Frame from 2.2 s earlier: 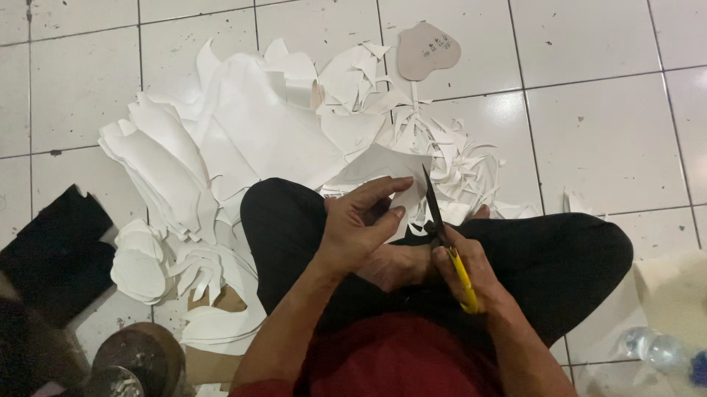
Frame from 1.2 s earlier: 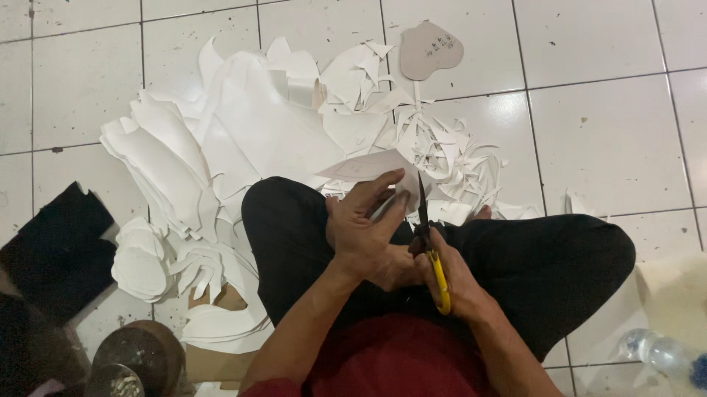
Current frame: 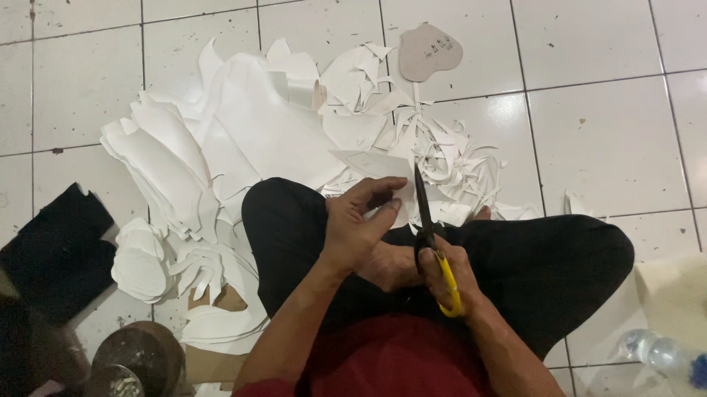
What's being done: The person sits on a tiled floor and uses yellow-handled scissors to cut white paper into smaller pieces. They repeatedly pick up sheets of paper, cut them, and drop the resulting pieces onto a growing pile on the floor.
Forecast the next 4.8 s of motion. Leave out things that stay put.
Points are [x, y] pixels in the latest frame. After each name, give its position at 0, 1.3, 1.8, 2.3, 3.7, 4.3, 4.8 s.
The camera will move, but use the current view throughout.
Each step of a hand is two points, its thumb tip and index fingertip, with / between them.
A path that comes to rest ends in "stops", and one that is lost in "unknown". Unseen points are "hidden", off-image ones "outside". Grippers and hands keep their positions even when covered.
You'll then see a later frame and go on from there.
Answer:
yellow-handled scissors: [432, 239] [427, 243] [423, 244] [427, 239] [430, 243] [443, 233] [411, 253]
white paper piece: [383, 174] [386, 178] [382, 185] [395, 202] [384, 235] [356, 154] [369, 167]
left hand: [403, 201]/[404, 183] [390, 205]/[385, 163] [382, 193]/[381, 166] [396, 194]/[394, 178] [388, 218]/[398, 202] [353, 177]/[345, 169] [377, 187]/[368, 159]
right hand: [424, 250]/[423, 270] [420, 254]/[414, 257] [418, 256]/[418, 262] [417, 248]/[412, 268] [422, 255]/[415, 255] [435, 239]/[426, 257] [407, 269]/[393, 246]

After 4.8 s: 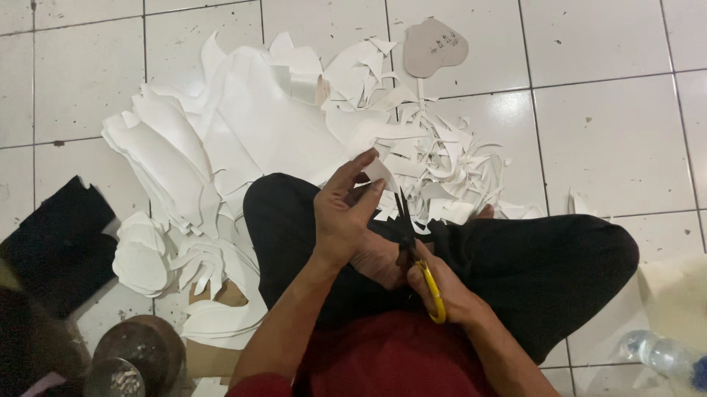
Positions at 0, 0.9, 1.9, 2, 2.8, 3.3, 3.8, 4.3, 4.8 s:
yellow-handled scissors: [414, 251] [424, 244] [420, 249] [420, 244] [423, 244] stops
white paper piece: [373, 163] [390, 163] [395, 162] [397, 164] [400, 169] [411, 186] [410, 184] [412, 178] [410, 172]
left hand: [381, 184]/[373, 155] [396, 194]/[389, 159] [387, 193]/[382, 151] [394, 199]/[390, 157] [386, 192]/[387, 166] [393, 212]/[412, 176] [392, 213]/[409, 173] [391, 204]/[404, 168] [390, 198]/[398, 167]
right hand: [410, 267]/[396, 243] [414, 252]/[411, 261] [410, 263]/[410, 267] [411, 262]/[409, 259] [411, 260]/[412, 257] [419, 264]/[410, 263] [416, 255]/[415, 268] [423, 252]/[421, 272] [426, 253]/[424, 272]

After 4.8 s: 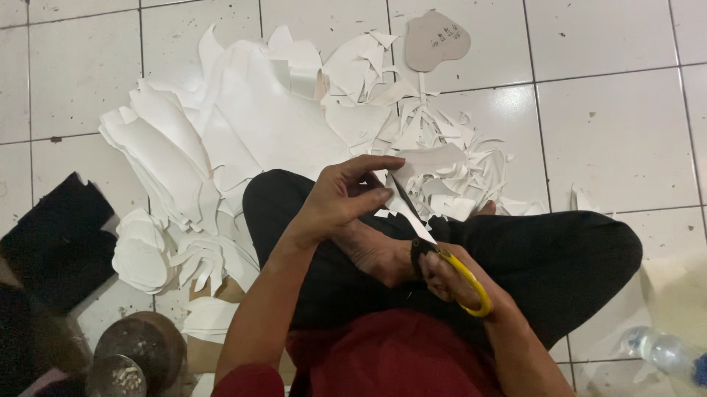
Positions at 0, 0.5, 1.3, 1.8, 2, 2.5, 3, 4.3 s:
white paper piece: [411, 170] [405, 162] [403, 162] [405, 160] [406, 160] [405, 162] [407, 184] [409, 175]
left hand: [391, 196]/[398, 164] [395, 198]/[391, 163] [392, 199]/[389, 164] [397, 201]/[395, 162] [400, 202]/[395, 162] [395, 190]/[390, 165] [400, 210]/[412, 168] [400, 198]/[407, 167]

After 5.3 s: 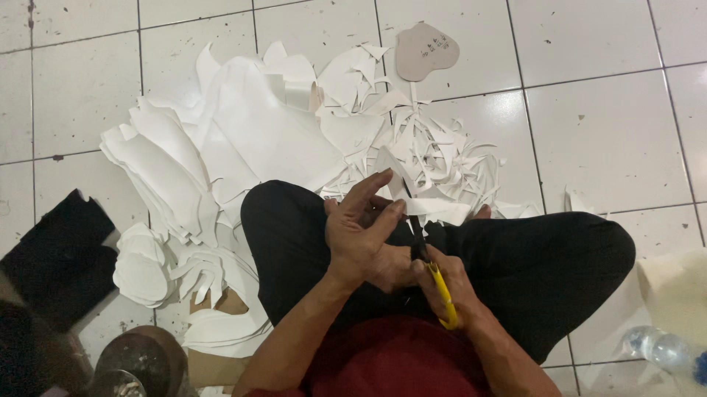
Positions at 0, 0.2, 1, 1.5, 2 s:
yellow-handled scissors: [424, 251] [423, 250] [433, 244] stops
white paper piece: [391, 176] [390, 177] [401, 188] [411, 197] [405, 204]
left hand: [399, 204]/[389, 175] [395, 194]/[384, 174] [409, 209]/[399, 182] [411, 214]/[407, 186] [401, 215]/[398, 187]
right hand: [412, 262]/[413, 273] [414, 263]/[411, 269] [424, 251]/[420, 258] [420, 248]/[417, 262] [417, 249]/[421, 272]

